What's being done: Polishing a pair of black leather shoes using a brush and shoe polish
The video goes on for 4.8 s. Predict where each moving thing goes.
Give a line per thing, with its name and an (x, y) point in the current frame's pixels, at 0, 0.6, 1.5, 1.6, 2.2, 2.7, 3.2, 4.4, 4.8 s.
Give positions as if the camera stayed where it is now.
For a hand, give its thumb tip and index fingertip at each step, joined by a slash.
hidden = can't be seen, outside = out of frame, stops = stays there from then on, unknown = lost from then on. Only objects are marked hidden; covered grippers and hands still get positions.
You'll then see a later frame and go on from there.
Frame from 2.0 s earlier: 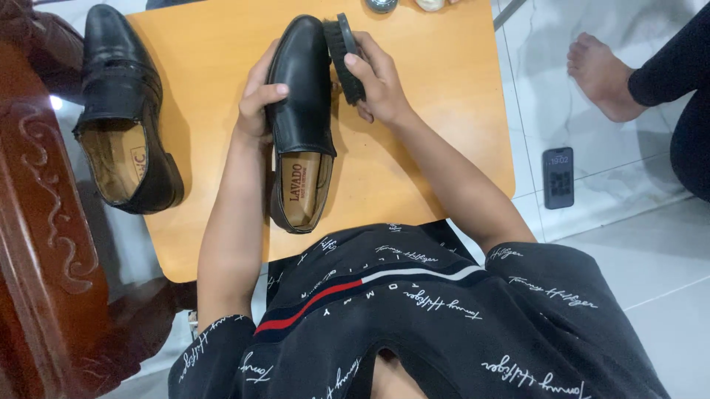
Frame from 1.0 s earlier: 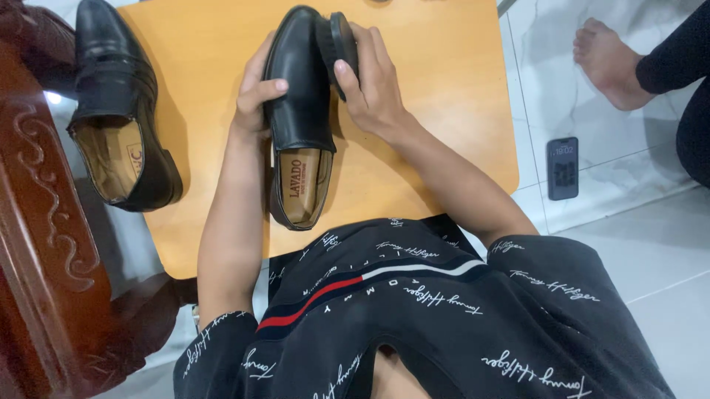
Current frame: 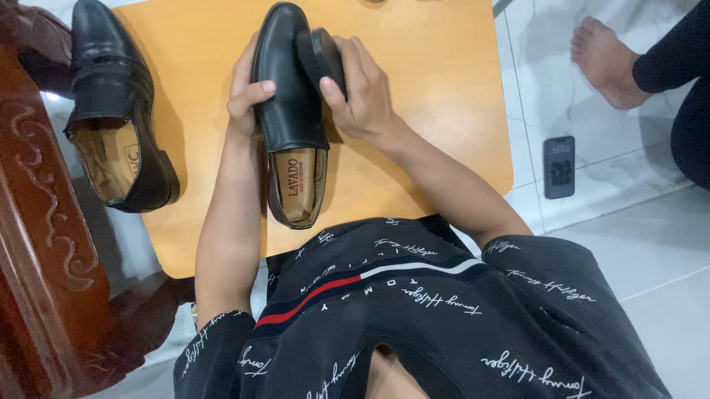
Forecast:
plain black leather loafer with LAVADO insole: (292, 115) (295, 110) (291, 76) (291, 74) (282, 69) (272, 79) stops
black oval shoe brush: (322, 67) (335, 49) (332, 10) (331, 8) (333, 31) stops
left hand: (273, 87)/(285, 32) (264, 65)/(281, 33) (267, 9)/outside (266, 6)/outside outside (103, 232)/(111, 236) (199, 252)/(184, 249) (239, 240)/(210, 244) (247, 238)/(221, 244)
right hand: (324, 77)/(326, 45) (335, 55)/(335, 33) (330, 4)/outside (329, 2)/outside (357, 6)/(367, 6) (507, 185)/(504, 191) (452, 192)/(451, 206) (447, 183)/(458, 199) (457, 181)/(464, 193)

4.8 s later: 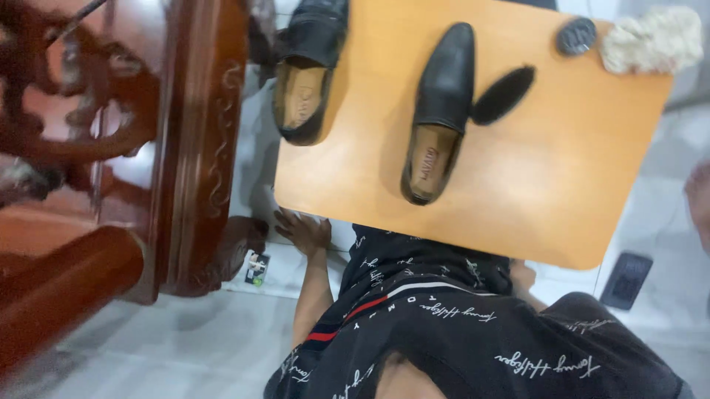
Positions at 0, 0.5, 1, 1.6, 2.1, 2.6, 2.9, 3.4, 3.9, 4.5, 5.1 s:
plain black leather loafer with LAVADO insole: (440, 113) (440, 113) (440, 113) (440, 113) (440, 113) (440, 113) (440, 113) (440, 113) (440, 113) (415, 150) (443, 161)
black oval shoe brush: (504, 95) (504, 95) (504, 95) (504, 95) (504, 95) (490, 98) (493, 98) (546, 80) (507, 102) (464, 126) (474, 118)
left hand: (322, 217)/(298, 212) (321, 215)/(298, 212) (321, 209)/(298, 207) (239, 179)/(263, 173) (269, 182)/(261, 209) (415, 121)/(406, 122) (437, 62)/(438, 41) (405, 83)/(402, 75) (400, 106)/(399, 96) (424, 109)/(414, 80) (456, 121)/(479, 72)
right hand: (519, 247)/(520, 260) (518, 243)/(509, 258) (531, 253)/(508, 269) (521, 258)/(509, 270) (664, 236)/(654, 241) (473, 121)/(486, 79) (479, 111)/(495, 87) (638, 68)/(592, 48) (509, 107)/(513, 82) (479, 123)/(485, 103) (502, 119)/(502, 115)

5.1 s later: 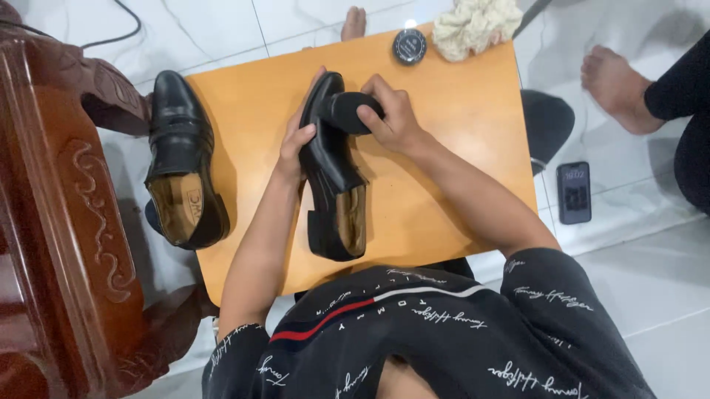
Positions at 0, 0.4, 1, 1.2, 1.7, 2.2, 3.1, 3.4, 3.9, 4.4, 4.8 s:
black oval shoe brush: (353, 113) (358, 109) (356, 109) (344, 140) (354, 109) (339, 144) (347, 113) (348, 108) (337, 120) (337, 129) (341, 113)
left hand: (313, 127)/(322, 73) (312, 124)/(329, 79) (321, 128)/(335, 85) (316, 125)/(329, 80) (319, 124)/(334, 81) (309, 124)/(329, 83) (313, 122)/(327, 78) (310, 121)/(325, 74) (300, 119)/(315, 74) stops
right hand: (360, 107)/(367, 102) (373, 106)/(371, 83) (369, 112)/(375, 105) (357, 149)/(366, 134) (369, 110)/(369, 99) (346, 152)/(357, 136) (348, 138)/(369, 116) (348, 132)/(360, 92) (341, 139)/(341, 89) (338, 149)/(338, 98) (338, 132)/(343, 83)

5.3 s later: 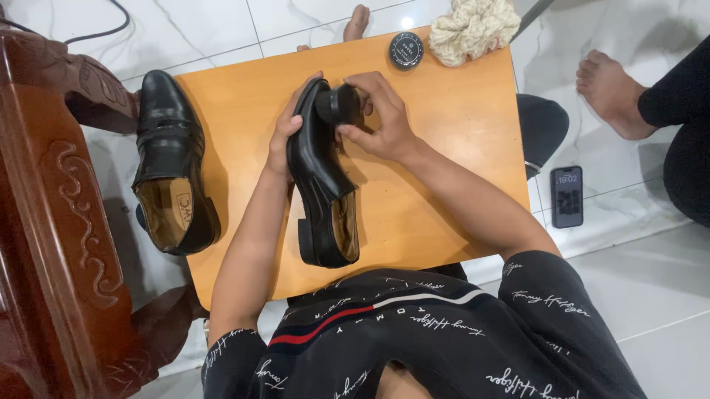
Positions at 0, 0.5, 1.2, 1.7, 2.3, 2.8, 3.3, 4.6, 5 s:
black oval shoe brush: (339, 106) (338, 112) (339, 107) (343, 105) (342, 116) (337, 138) (344, 111) (349, 121) (349, 120)
left hand: (301, 117)/(318, 76) (301, 117)/(318, 76) (302, 116)/(321, 76) (303, 117)/(322, 77) (303, 118)/(320, 77) (301, 118)/(318, 79) (298, 118)/(320, 82) (309, 116)/(313, 80) (315, 121)/(323, 85)
right hand: (338, 121)/(348, 83) (336, 131)/(346, 88) (339, 124)/(344, 82) (339, 127)/(350, 83) (336, 138)/(345, 94) (340, 161)/(335, 115) (334, 135)/(341, 80) (339, 141)/(342, 96) (342, 143)/(341, 97)

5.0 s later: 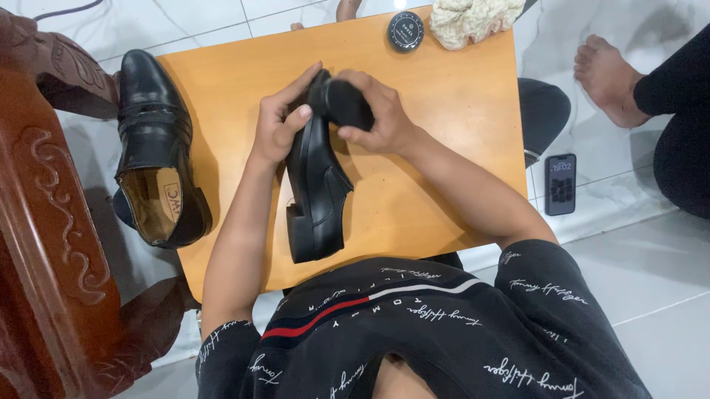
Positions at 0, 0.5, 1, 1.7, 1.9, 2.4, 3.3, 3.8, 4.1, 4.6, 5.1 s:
black oval shoe brush: (346, 105) (351, 93) (355, 105) (348, 105) (340, 115) (342, 106) (341, 103) (338, 111) (340, 104) (340, 120) (342, 137)
right hand: (338, 130)/(337, 80) (344, 104)/(336, 74) (363, 113)/(339, 37) (362, 98)/(326, 59) (361, 119)/(328, 59) (362, 107)/(352, 125) (358, 103)/(349, 123) (357, 114)/(350, 132) (358, 105)/(350, 125) (358, 123)/(345, 136) (364, 140)/(352, 146)

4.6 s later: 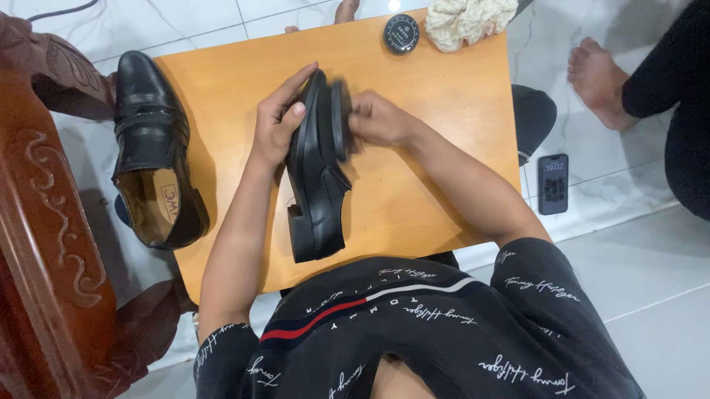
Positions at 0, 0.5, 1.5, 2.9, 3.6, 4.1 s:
black oval shoe brush: (336, 121) (338, 138) (339, 106) (336, 116) (337, 101) (339, 134)
right hand: (353, 124)/(341, 137) (360, 141)/(348, 147) (356, 109)/(344, 123) (341, 122)/(341, 126) (348, 103)/(342, 117) (349, 145)/(340, 141)

